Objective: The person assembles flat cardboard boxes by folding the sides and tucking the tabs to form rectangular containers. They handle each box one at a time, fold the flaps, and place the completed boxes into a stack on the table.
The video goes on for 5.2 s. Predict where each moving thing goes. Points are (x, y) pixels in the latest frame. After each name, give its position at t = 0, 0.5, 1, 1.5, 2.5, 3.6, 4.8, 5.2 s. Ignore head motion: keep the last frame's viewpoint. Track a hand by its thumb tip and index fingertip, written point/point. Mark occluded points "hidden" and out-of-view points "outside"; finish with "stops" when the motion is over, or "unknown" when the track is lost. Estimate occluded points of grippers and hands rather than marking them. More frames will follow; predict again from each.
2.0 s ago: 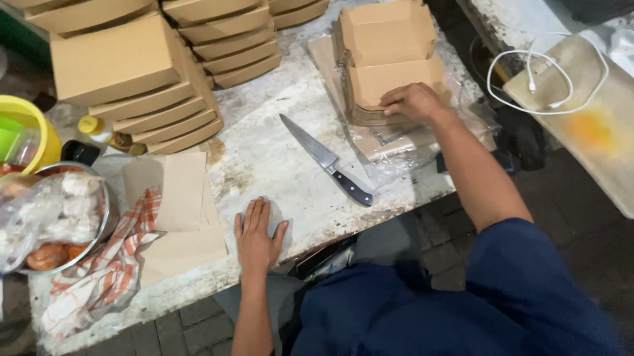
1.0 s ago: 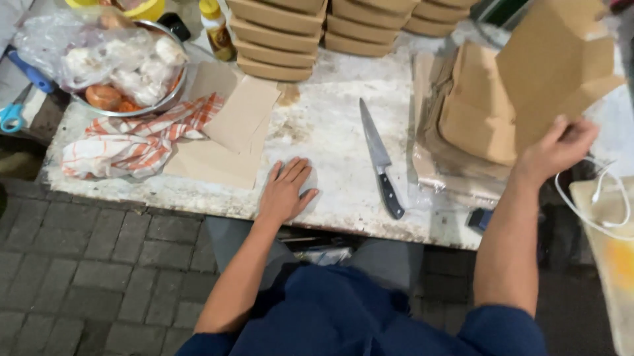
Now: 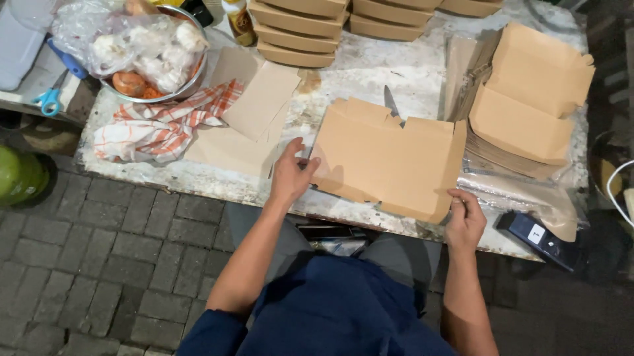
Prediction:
brown cardboard food box: (389, 160) (365, 162) (368, 143) (363, 142) (347, 135) (340, 133) (338, 139) (337, 144)
left hand: (318, 160)/(300, 139) (308, 204)/(302, 189) (340, 227)/(336, 221) (360, 223)/(359, 213) (360, 190)/(362, 190) (354, 189)/(355, 192) (363, 196)/(373, 196) (364, 210)/(359, 185)
right hand: (458, 199)/(452, 191) (456, 174)/(446, 164) (390, 210)/(398, 196) (381, 199)/(383, 189) (359, 203)/(368, 208) (356, 203)/(370, 206) (366, 198)/(372, 187) (389, 188)/(390, 193)

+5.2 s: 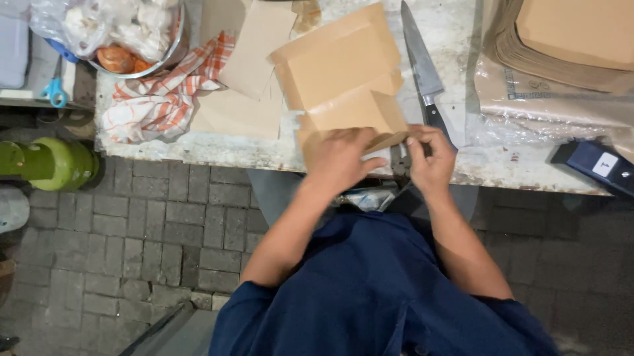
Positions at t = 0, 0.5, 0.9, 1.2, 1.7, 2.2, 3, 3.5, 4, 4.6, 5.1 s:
brown cardboard food box: (343, 91) (345, 85) (343, 84) (340, 87) (299, 146) (303, 145) (307, 161) (306, 163) (304, 155) (304, 160) (301, 154)
left hand: (381, 164)/(372, 136) (353, 159)/(358, 152) (317, 164)/(310, 152) (344, 165)/(348, 163) (354, 156)/(358, 155) (360, 155)/(363, 150) (362, 155)/(366, 148) (365, 153)/(367, 144) (337, 133)/(331, 123) (334, 133)/(333, 123) (348, 144)/(347, 136)
right hand: (410, 134)/(412, 140) (360, 173)/(367, 153) (347, 168)/(350, 167) (372, 162)/(373, 160) (387, 158)/(384, 160) (373, 151)/(375, 150) (372, 151)/(376, 139) (372, 147)/(386, 144) (360, 168)/(355, 154) (365, 150)/(369, 153) (356, 154)/(368, 150)

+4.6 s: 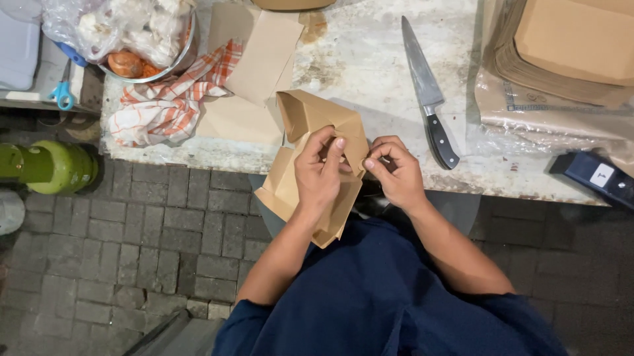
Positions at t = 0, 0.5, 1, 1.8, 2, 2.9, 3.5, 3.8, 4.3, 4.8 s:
brown cardboard food box: (309, 166) (305, 160) (304, 144) (348, 147) (340, 137) (361, 126) (401, 115) (391, 118) (407, 122) (406, 108)
left hand: (340, 139)/(338, 130) (353, 151)/(352, 143) (357, 155)/(366, 148) (328, 152)/(333, 145) (333, 144)/(335, 140) (361, 246)/(370, 242) (386, 173)/(386, 168) (369, 162)/(364, 161) (366, 154)/(364, 157) (387, 162)/(386, 158)
right hand: (369, 158)/(372, 160) (360, 162)/(371, 158) (389, 145)/(393, 136) (364, 189)/(389, 168) (365, 179)/(385, 158) (401, 140)/(400, 123) (415, 152)/(408, 136) (402, 158)/(398, 145) (401, 164)/(401, 149) (401, 158)/(398, 147)

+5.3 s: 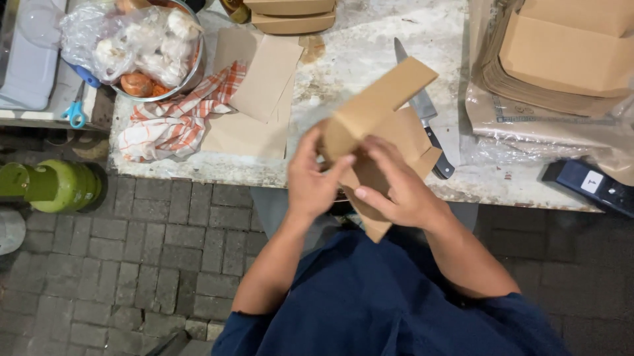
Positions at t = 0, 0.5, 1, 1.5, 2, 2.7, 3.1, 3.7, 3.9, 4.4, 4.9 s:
brown cardboard food box: (381, 138) (384, 125) (374, 174) (383, 129) (383, 125) (378, 128) (372, 128) (374, 128) (367, 127) (360, 123) (343, 158)
left hand: (352, 156)/(325, 119) (349, 180)/(317, 143) (376, 181)/(360, 124) (357, 150)/(369, 145) (367, 164)/(367, 159) (358, 164)/(361, 162) (354, 161)/(355, 161) (351, 163)/(350, 164) (349, 161)/(356, 160) (329, 151)/(327, 140) (284, 147)/(282, 129)
right hand: (356, 190)/(361, 143) (410, 150)/(422, 125) (436, 132)/(416, 124) (391, 163)/(401, 146) (383, 162)/(387, 157) (379, 161)/(382, 158) (370, 168)/(371, 167) (368, 163)/(368, 162) (366, 163)/(363, 157) (348, 178)/(346, 149) (416, 131)/(418, 112)

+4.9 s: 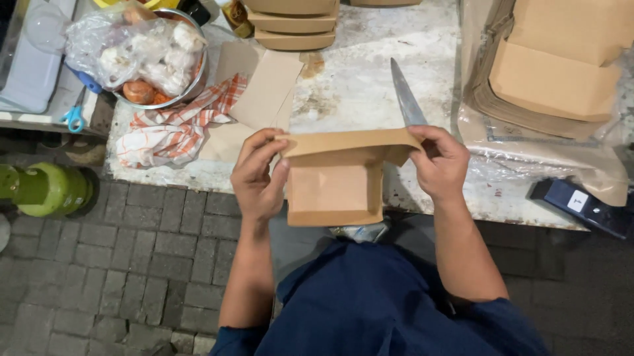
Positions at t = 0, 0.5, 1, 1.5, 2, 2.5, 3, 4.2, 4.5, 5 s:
brown cardboard food box: (342, 170) (307, 138) (300, 143) (300, 147) (311, 195) (309, 194) (319, 183) (366, 182) (355, 170) (377, 156)
left hand: (285, 157)/(284, 140) (354, 170)/(344, 173) (340, 174)/(340, 169) (339, 175)/(341, 167) (349, 181)/(351, 183) (351, 181)/(346, 177) (363, 192)/(355, 176) (329, 174)/(282, 122) (288, 146)/(279, 123) (321, 173)/(315, 151)
right hand: (412, 147)/(415, 128) (358, 169)/(359, 165) (348, 180)/(353, 173) (349, 178)/(354, 174) (355, 173)/(358, 175) (357, 172)/(362, 175) (367, 184)/(365, 181) (446, 146)/(448, 134) (440, 153)/(422, 116) (450, 144)/(431, 123)

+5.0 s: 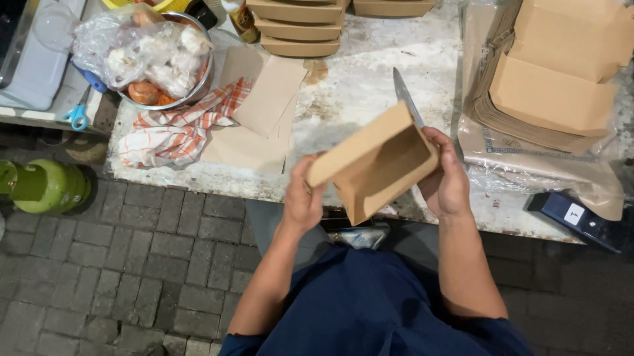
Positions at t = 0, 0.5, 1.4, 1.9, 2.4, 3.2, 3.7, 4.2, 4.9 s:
brown cardboard food box: (376, 163) (374, 148) (374, 141) (373, 141) (355, 121) outside outside hidden hidden
black-handled kitchen knife: (414, 117) (414, 117) (414, 117) (414, 117) (414, 117) (414, 117) (414, 117) (416, 139) (259, 149)
left hand: (320, 178)/(316, 156) (332, 185)/(322, 152) (354, 192)/(342, 157) (372, 198)/(358, 155) (344, 176)/(323, 143) outside outside (419, 186)/(439, 181) (295, 184)/(303, 184)
right hand: (448, 153)/(430, 132) (386, 184)/(415, 134) (366, 187)/(368, 182) (387, 203)/(380, 146) (354, 228)/(364, 167) (432, 308)/(380, 305) (432, 325)/(369, 317) (368, 331)/(346, 323) (376, 237)/(372, 235)

